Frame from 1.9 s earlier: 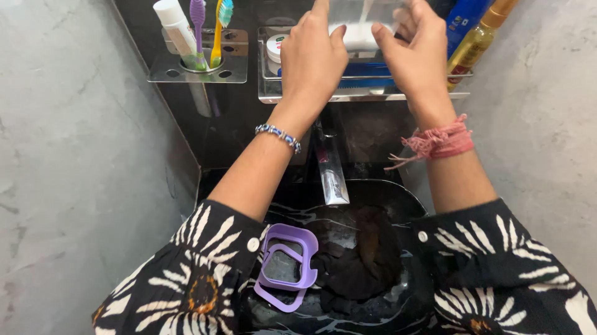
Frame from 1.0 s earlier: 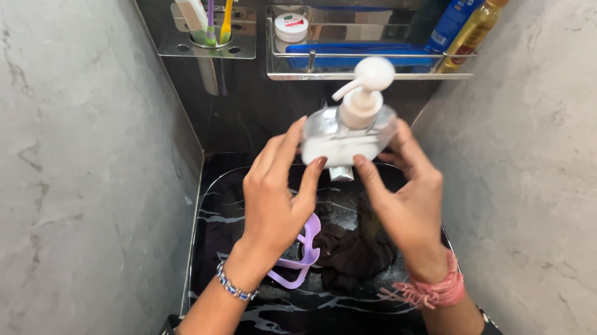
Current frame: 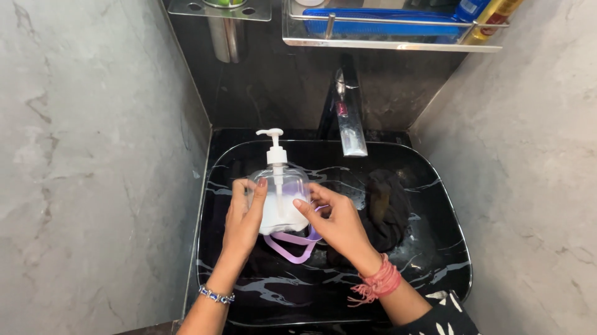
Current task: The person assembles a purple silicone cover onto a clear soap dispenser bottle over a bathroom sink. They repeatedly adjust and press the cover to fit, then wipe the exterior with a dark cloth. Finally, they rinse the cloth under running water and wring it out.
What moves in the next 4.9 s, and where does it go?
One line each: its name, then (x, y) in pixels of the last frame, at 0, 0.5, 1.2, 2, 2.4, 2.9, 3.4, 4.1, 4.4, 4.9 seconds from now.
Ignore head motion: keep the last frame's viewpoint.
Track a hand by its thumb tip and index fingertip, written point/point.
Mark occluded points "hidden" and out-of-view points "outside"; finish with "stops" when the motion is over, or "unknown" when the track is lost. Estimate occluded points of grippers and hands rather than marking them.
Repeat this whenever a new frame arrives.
clear soap dispenser bottle with white pump: (280, 198) (288, 198) (286, 202) (290, 204) (306, 205) (321, 204) (327, 200) stops
purple dispenser cover sleeve: (293, 221) (293, 221) (293, 221) (293, 221) (293, 221) (293, 221) (293, 221) (301, 206) (293, 187) (298, 186)
left hand: (262, 182)/(259, 191) (273, 178)/(284, 178) (287, 204)/(287, 184) (295, 210)/(292, 185) (303, 218)/(307, 186) (279, 192)/(290, 181) (292, 197)/(270, 179) (286, 183)/(280, 181) (269, 173)/(263, 172) (278, 197)/(278, 178)
right hand: (295, 204)/(302, 185) (305, 202)/(303, 184) (312, 198)/(309, 180) (309, 203)/(302, 185) (327, 191)/(317, 176) (313, 205)/(326, 170) (325, 198)/(322, 175) (323, 200)/(328, 169) stops

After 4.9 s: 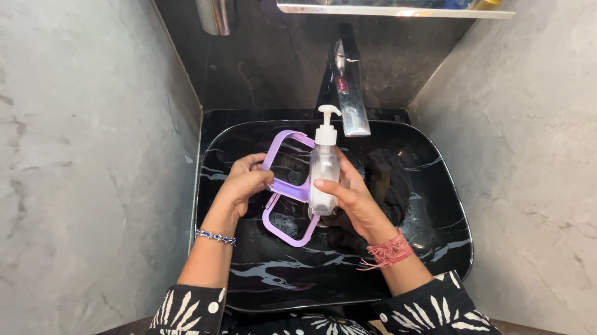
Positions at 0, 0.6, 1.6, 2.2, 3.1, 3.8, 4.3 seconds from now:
clear soap dispenser bottle with white pump: (324, 180) (325, 178) (325, 171) (319, 177) (314, 173) (303, 181) (303, 176)
purple dispenser cover sleeve: (292, 166) (292, 143) (303, 144) (293, 158) (304, 164) (322, 179) (319, 167)
left hand: (271, 178)/(271, 159) (287, 188)/(281, 149) (300, 197)/(296, 150) (304, 216)/(293, 147) (305, 217)/(302, 168) (280, 178)/(286, 161) (301, 190)/(286, 144)
right hand: (318, 182)/(325, 144) (316, 189)/(333, 136) (305, 192)/(352, 132) (300, 206)/(339, 136) (297, 207)/(342, 137) (316, 185)/(314, 156) (314, 184)/(324, 147)

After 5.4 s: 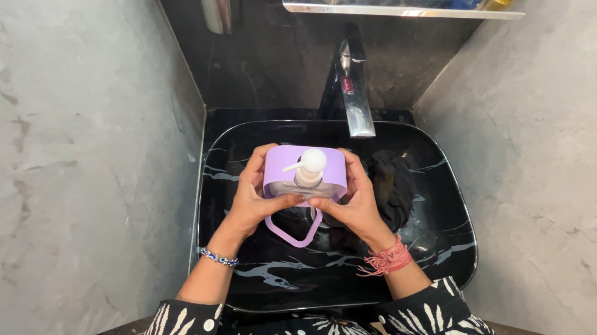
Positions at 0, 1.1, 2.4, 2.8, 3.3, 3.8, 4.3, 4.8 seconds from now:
clear soap dispenser bottle with white pump: (305, 187) (309, 171) (308, 173) (309, 173) (309, 174) (309, 177) (310, 183) (305, 185)
right hand: (310, 203)/(327, 152) (316, 200)/(333, 156) (318, 200)/(329, 162) (317, 199)/(330, 161) (320, 197)/(330, 161) (320, 196)/(331, 162) (319, 195)/(331, 160) (314, 188)/(326, 153)

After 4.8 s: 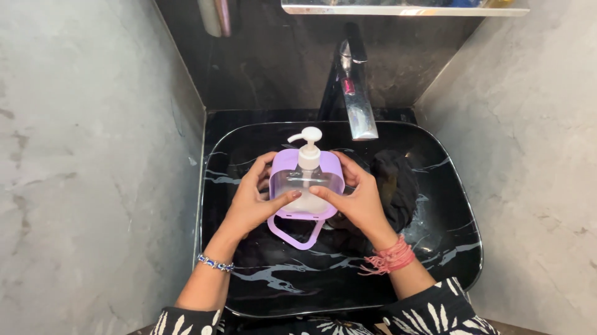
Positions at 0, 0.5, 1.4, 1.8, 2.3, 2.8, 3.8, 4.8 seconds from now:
clear soap dispenser bottle with white pump: (305, 188) (303, 174) (298, 195) (299, 199) (299, 201) (297, 200) stops
purple dispenser cover sleeve: (306, 182) (303, 174) (299, 193) (300, 197) (300, 203) (298, 202) (298, 193) (299, 192)
left hand: (299, 198)/(285, 158) (295, 197)/(279, 159) (291, 179)/(281, 179) (284, 169)/(285, 180) (282, 174)/(286, 192) (283, 171)/(289, 189) (299, 193)/(285, 162) (300, 191)/(285, 160)
right hand: (313, 191)/(325, 155) (313, 195)/(319, 165) (317, 178)/(311, 174) (316, 179)/(311, 182) (315, 179)/(307, 198) (313, 178)/(304, 190) (304, 189)/(313, 164) (306, 187)/(316, 162)

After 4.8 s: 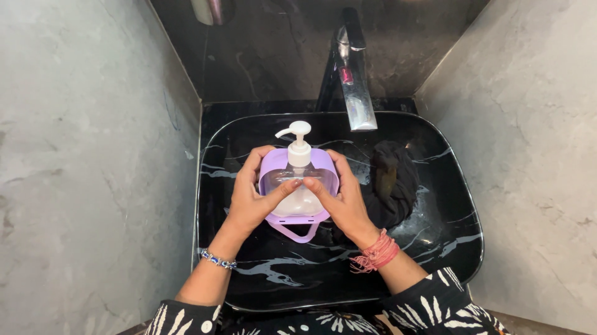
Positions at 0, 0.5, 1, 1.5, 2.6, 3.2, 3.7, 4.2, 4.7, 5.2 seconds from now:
clear soap dispenser bottle with white pump: (298, 190) (303, 188) (302, 183) (303, 183) (310, 169) (307, 168) stops
purple dispenser cover sleeve: (298, 185) (303, 185) (302, 179) (303, 179) (310, 178) (305, 176) (305, 177) (305, 178) (304, 179) (299, 178)
left hand: (300, 185)/(284, 153) (300, 191)/(289, 159) (298, 190)/(283, 153) (300, 190)/(282, 153) (299, 198)/(287, 169) (289, 197)/(286, 166) (291, 197)/(287, 166) (294, 197)/(288, 167) (294, 197)/(288, 164) (291, 199)/(300, 167)
right hand: (306, 181)/(316, 155) (312, 172)/(320, 156) (302, 198)/(319, 145) (303, 197)/(321, 146) (308, 204)/(334, 153) (312, 208)/(329, 154) (307, 203)/(323, 163) (307, 203)/(325, 163) (306, 201)/(325, 162) (305, 202)/(313, 163)

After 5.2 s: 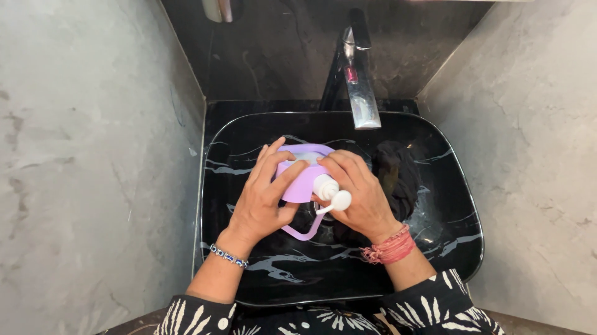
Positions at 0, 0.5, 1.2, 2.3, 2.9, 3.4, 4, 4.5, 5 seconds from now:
clear soap dispenser bottle with white pump: (311, 163) (309, 159) (317, 169) (341, 194) (332, 175) (295, 174) (298, 177) (296, 174) (276, 159)
purple dispenser cover sleeve: (305, 173) (308, 166) (319, 176) (353, 185) (329, 169) (297, 168) (301, 172) (298, 168) (278, 155)
left hand: (296, 195)/(306, 162) (298, 191)/(309, 164) (311, 202)/(307, 165) (345, 215)/(318, 179) (326, 185)/(298, 158) (287, 163)/(276, 152) (297, 168)/(281, 150) (294, 165)/(280, 142) (271, 157)/(253, 135)
right hand: (310, 197)/(319, 158) (315, 194)/(319, 163) (309, 207)/(330, 164) (420, 155)/(369, 156) (384, 134)/(347, 141) (323, 159)/(312, 165) (318, 165)/(312, 168) (320, 162)/(308, 165) (340, 147)/(314, 157)

